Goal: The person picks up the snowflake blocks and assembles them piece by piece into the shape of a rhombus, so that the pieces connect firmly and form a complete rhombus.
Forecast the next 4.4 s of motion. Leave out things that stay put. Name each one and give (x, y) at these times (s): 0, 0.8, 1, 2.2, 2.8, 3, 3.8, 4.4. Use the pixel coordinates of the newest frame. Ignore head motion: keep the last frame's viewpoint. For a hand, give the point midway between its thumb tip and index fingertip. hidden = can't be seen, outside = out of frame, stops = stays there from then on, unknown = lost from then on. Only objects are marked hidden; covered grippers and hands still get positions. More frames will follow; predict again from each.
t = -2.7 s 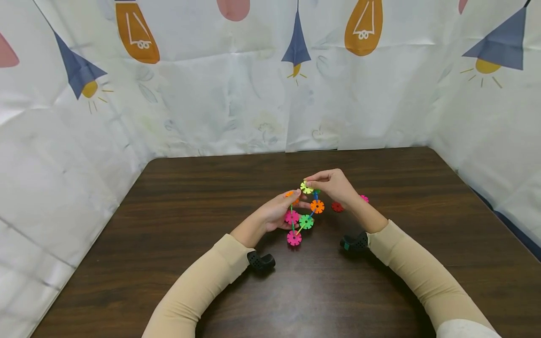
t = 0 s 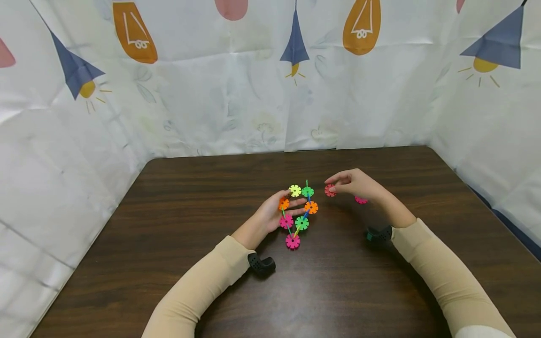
red snowflake block: (330, 191) (311, 181) (309, 183) (306, 189) (305, 188) (302, 189) (298, 187) (296, 186)
right hand: (323, 187) (304, 181) (302, 183) (300, 189) (300, 189) (306, 184) (351, 193) (354, 199)

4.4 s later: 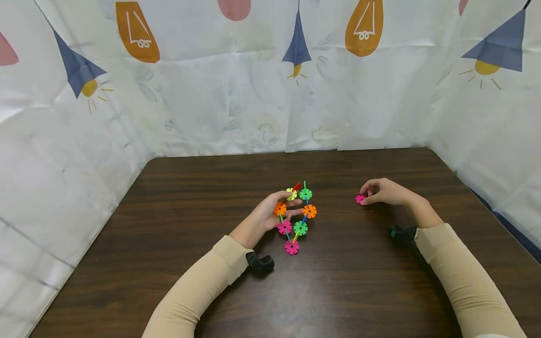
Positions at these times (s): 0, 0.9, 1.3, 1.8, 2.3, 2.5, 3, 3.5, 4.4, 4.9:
pink snowflake block: (361, 199) (350, 187) (331, 174) (310, 177) (303, 179) stops
right hand: (355, 200) (345, 185) (327, 174) (304, 175) (298, 177) (297, 176) (294, 176) (294, 178) (297, 181) (298, 196)

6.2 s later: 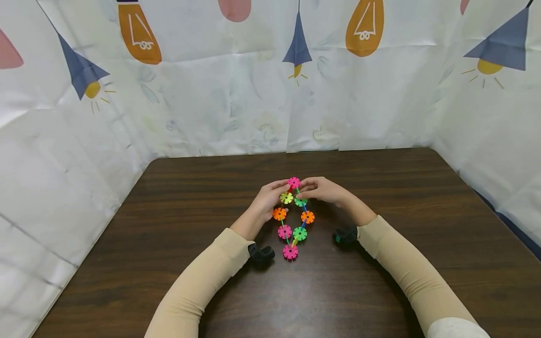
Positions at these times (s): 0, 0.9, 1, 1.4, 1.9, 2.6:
right hand: (289, 194) (287, 192) (287, 192) (288, 192) (288, 192) (299, 201)

